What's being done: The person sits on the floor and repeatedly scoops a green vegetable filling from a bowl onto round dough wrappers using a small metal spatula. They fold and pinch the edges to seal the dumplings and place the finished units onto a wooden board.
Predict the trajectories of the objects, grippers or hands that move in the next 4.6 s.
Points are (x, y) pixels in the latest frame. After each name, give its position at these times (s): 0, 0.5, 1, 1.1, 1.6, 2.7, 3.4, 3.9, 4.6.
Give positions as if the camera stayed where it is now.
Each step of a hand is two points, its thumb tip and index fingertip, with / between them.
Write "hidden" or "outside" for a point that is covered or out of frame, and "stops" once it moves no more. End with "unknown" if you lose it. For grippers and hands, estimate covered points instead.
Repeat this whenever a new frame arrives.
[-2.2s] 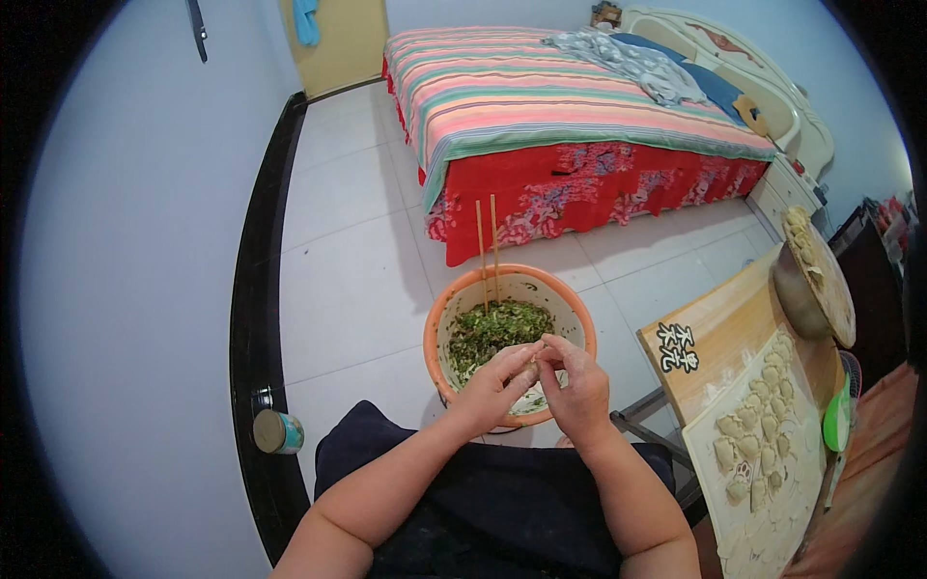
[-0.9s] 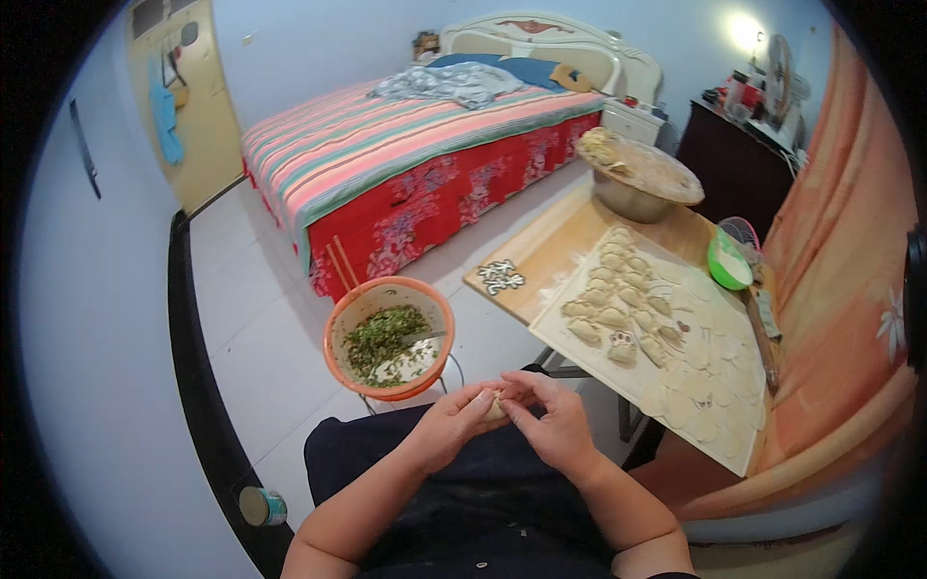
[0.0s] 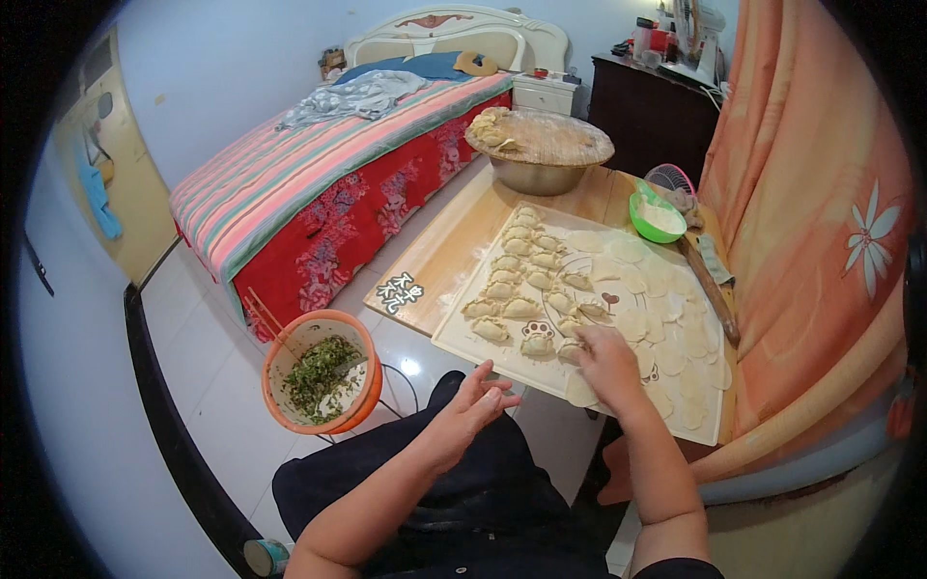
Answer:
dough dumpling wrapper: (581, 391) (579, 383) (577, 389) (577, 389) (579, 387) (320, 395) (286, 385) (250, 387) (251, 390)
small metal spatula: (352, 362) (352, 362) (352, 362) (352, 362) (352, 362) (352, 362) (356, 367) (358, 370) (314, 383)
left hand: (495, 386)/(491, 365) (471, 402)/(476, 383) (453, 410)/(465, 392) (450, 412)/(462, 394) (438, 414)/(450, 399) (307, 388)/(320, 381) (292, 377)/(299, 376) (242, 381)/(253, 372) (243, 385)/(254, 375)
right hand: (579, 351)/(584, 332) (582, 403)/(580, 390) (580, 404)/(581, 389) (584, 404)/(582, 387) (589, 390)/(590, 379) (332, 390)/(325, 376) (296, 375)/(293, 372) (370, 368)/(374, 361) (318, 373)/(318, 373)

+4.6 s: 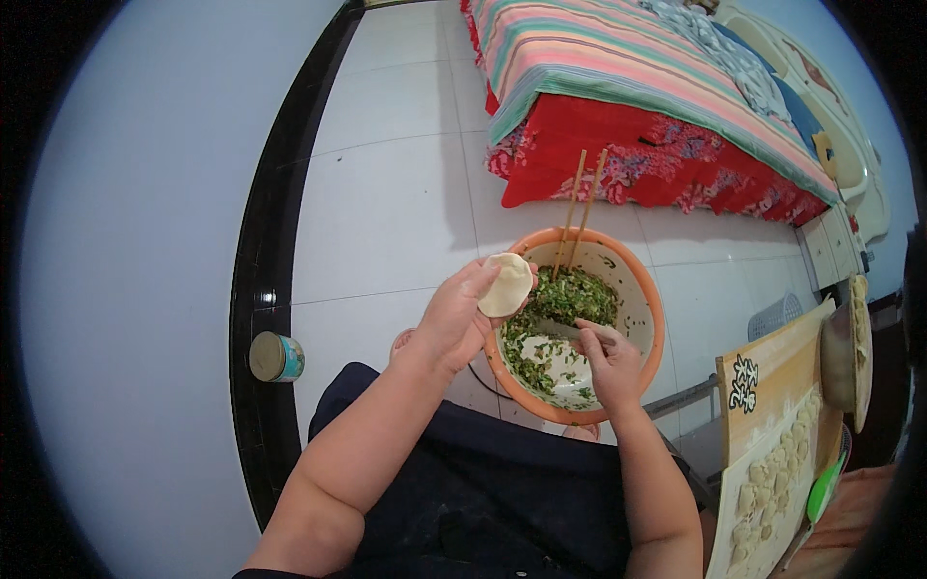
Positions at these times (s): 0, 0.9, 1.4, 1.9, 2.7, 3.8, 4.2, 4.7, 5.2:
dough dumpling wrapper: (504, 285) (504, 285) (499, 283) (544, 315) (542, 315) (577, 347) (592, 348) (581, 351) (589, 338)
small metal spatula: (565, 331) (542, 346) (593, 334) (585, 339) (584, 347) hidden hidden (605, 334) (605, 334)
left hand: (494, 261)/(517, 260) (493, 263)/(516, 258) (485, 262)/(507, 256) (521, 277)/(561, 284) (517, 278)/(556, 289) (559, 319)/(591, 324) (581, 342)/(599, 327) (586, 357)/(592, 317) (583, 347)/(591, 314)
right hand: (586, 334)/(580, 328) (543, 354)/(540, 338) (623, 337)/(608, 334) (606, 389)/(601, 367) (613, 398)/(606, 380) (581, 389)/(579, 369) (595, 375)/(601, 362) (595, 364)/(601, 355) (604, 370)/(619, 342)

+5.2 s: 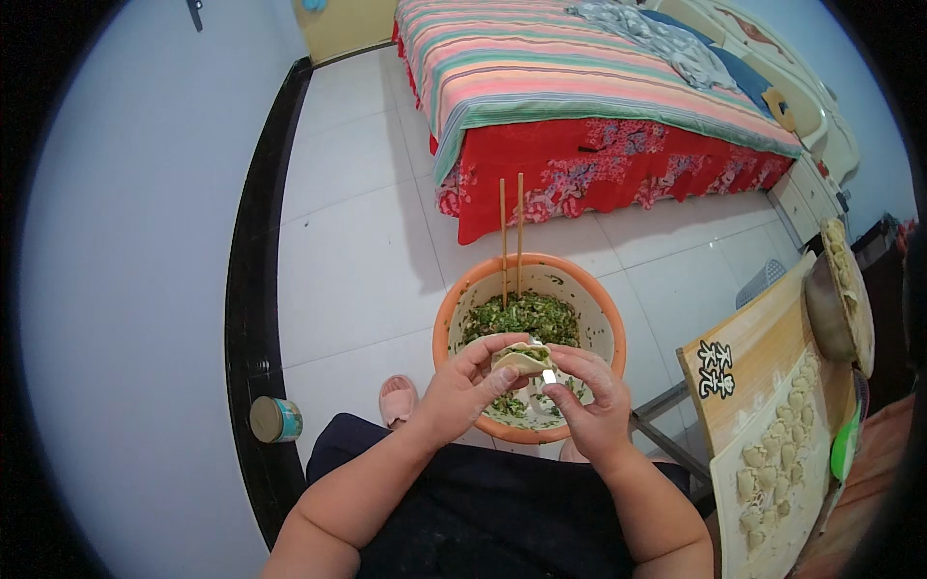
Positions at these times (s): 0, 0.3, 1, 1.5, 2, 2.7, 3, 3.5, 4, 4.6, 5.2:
dough dumpling wrapper: (523, 359) (524, 365) (524, 375) (524, 380) (527, 390) (533, 390) (540, 385) (543, 385) (544, 378) stops
left hand: (515, 369)/(524, 335) (517, 377)/(525, 341) (524, 390)/(532, 353) (525, 396)/(532, 356) (531, 407)/(533, 388) (530, 405)/(537, 383) (523, 398)/(531, 374) (531, 407)/(532, 386) (536, 403)/(539, 349) (536, 394)/(538, 350) (536, 390)/(546, 356)
right hand: (546, 386)/(553, 357) (548, 378)/(553, 359) (550, 383)/(555, 367) (550, 388)/(553, 374) (552, 395)/(555, 377) (555, 394)/(556, 377) (561, 388)/(565, 380) (555, 398)/(562, 371) (562, 387)/(565, 379) (558, 381)/(561, 356) (557, 381)/(560, 365)

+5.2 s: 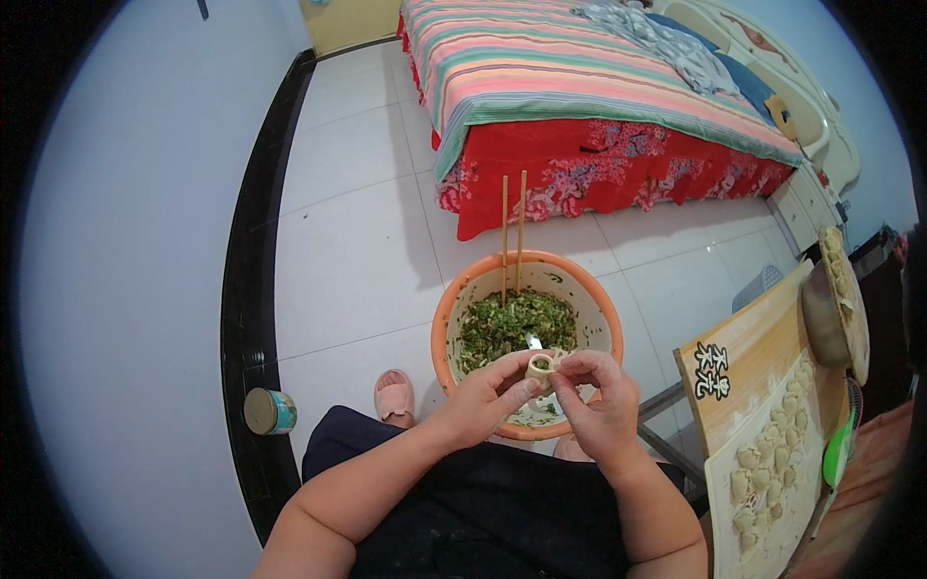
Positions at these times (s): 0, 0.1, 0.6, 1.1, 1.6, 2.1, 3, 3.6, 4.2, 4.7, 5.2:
left hand: (535, 386)/(546, 353) (535, 386)/(546, 353) (534, 381)/(545, 348) (535, 383)/(545, 349) (534, 383)/(541, 356) (534, 377)/(540, 346) (532, 373)/(541, 346) (531, 371)/(539, 340) (536, 380)/(546, 343) (537, 378)/(546, 348) (520, 346)/(554, 353)
right hand: (557, 378)/(560, 362) (557, 377)/(560, 359) (554, 375)/(554, 358) (550, 376)/(552, 363) (553, 369)/(554, 354) (549, 368)/(550, 340) (548, 365)/(551, 330) (551, 366)/(562, 330) (549, 368)/(564, 329) (548, 369)/(562, 334) (535, 405)/(544, 357)

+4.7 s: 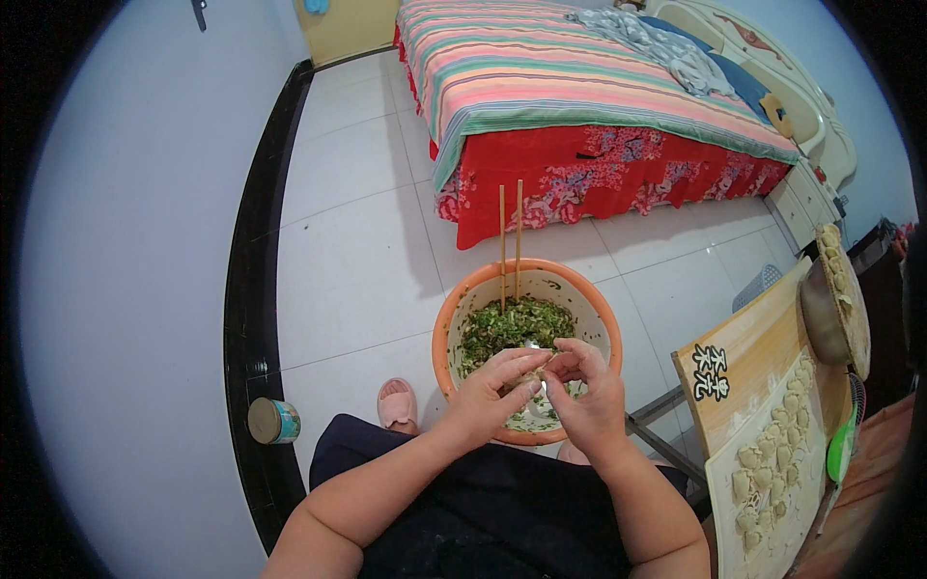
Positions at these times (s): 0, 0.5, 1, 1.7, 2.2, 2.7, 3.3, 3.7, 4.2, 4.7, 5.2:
dough dumpling wrapper: (533, 376) (532, 392) (718, 489) (802, 422) stops
dough dumpling wrapper: hidden hidden hidden (799, 448) (803, 460) (690, 395) (539, 363) (534, 369) (538, 367) (514, 350) (465, 321)
small metal spatula: (540, 389) (540, 389) (540, 389) (540, 389) (540, 389) (540, 389) (540, 389) (540, 389) (540, 389) (540, 389) (536, 358)
left hand: (536, 385)/(544, 355) (517, 353)/(552, 359) (566, 404)/(570, 385) (573, 416)/(573, 391) (575, 415)/(578, 392) (585, 394)/(620, 404) (518, 354)/(533, 347) (531, 366)/(530, 359) (526, 361)/(523, 346) (493, 331)/(516, 330) (438, 305)/(462, 301)
right hand: (546, 376)/(558, 341) (534, 411)/(541, 364) (704, 496)/(724, 466) (796, 450)/(798, 437) (807, 466)/(808, 462) (712, 412)/(720, 399) (554, 360)/(551, 352) (549, 349)/(542, 355) (565, 344)/(551, 350) (559, 343)/(547, 345) (550, 383)/(538, 372)

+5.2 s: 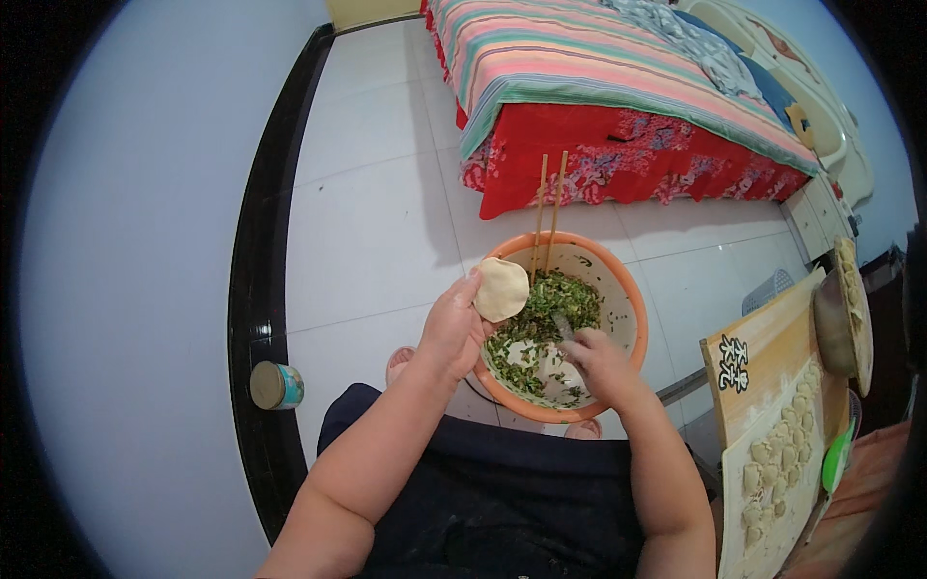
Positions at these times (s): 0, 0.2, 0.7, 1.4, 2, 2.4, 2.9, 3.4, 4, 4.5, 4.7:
dough dumpling wrapper: (500, 289) (504, 289) (503, 292) (479, 285) (532, 319) (526, 313) (546, 341) (549, 347) (511, 306) (545, 336) (552, 346)
small metal spatula: (566, 333) (576, 340) (550, 379) (536, 336) (596, 336) (555, 344) (599, 334) (596, 345) (612, 319) (593, 329) (593, 329)
left hand: (474, 270)/(497, 268) (477, 270)/(502, 268) (476, 271)/(503, 268) (454, 267)/(478, 261) (506, 292)/(535, 291) (500, 284)/(532, 281) (522, 294)/(563, 314) (527, 297)/(571, 325) (483, 277)/(522, 283) (520, 297)/(557, 311) (537, 313)/(568, 322)
right hand: (575, 361)/(564, 349) (590, 357)/(584, 341) (570, 372)/(561, 376) (562, 331)/(543, 330) (617, 354)/(605, 334) (570, 397)/(568, 364) (649, 334)/(631, 333) (645, 334)/(628, 337) (637, 315)/(627, 316) (601, 352)/(621, 318) (575, 373)/(572, 355)

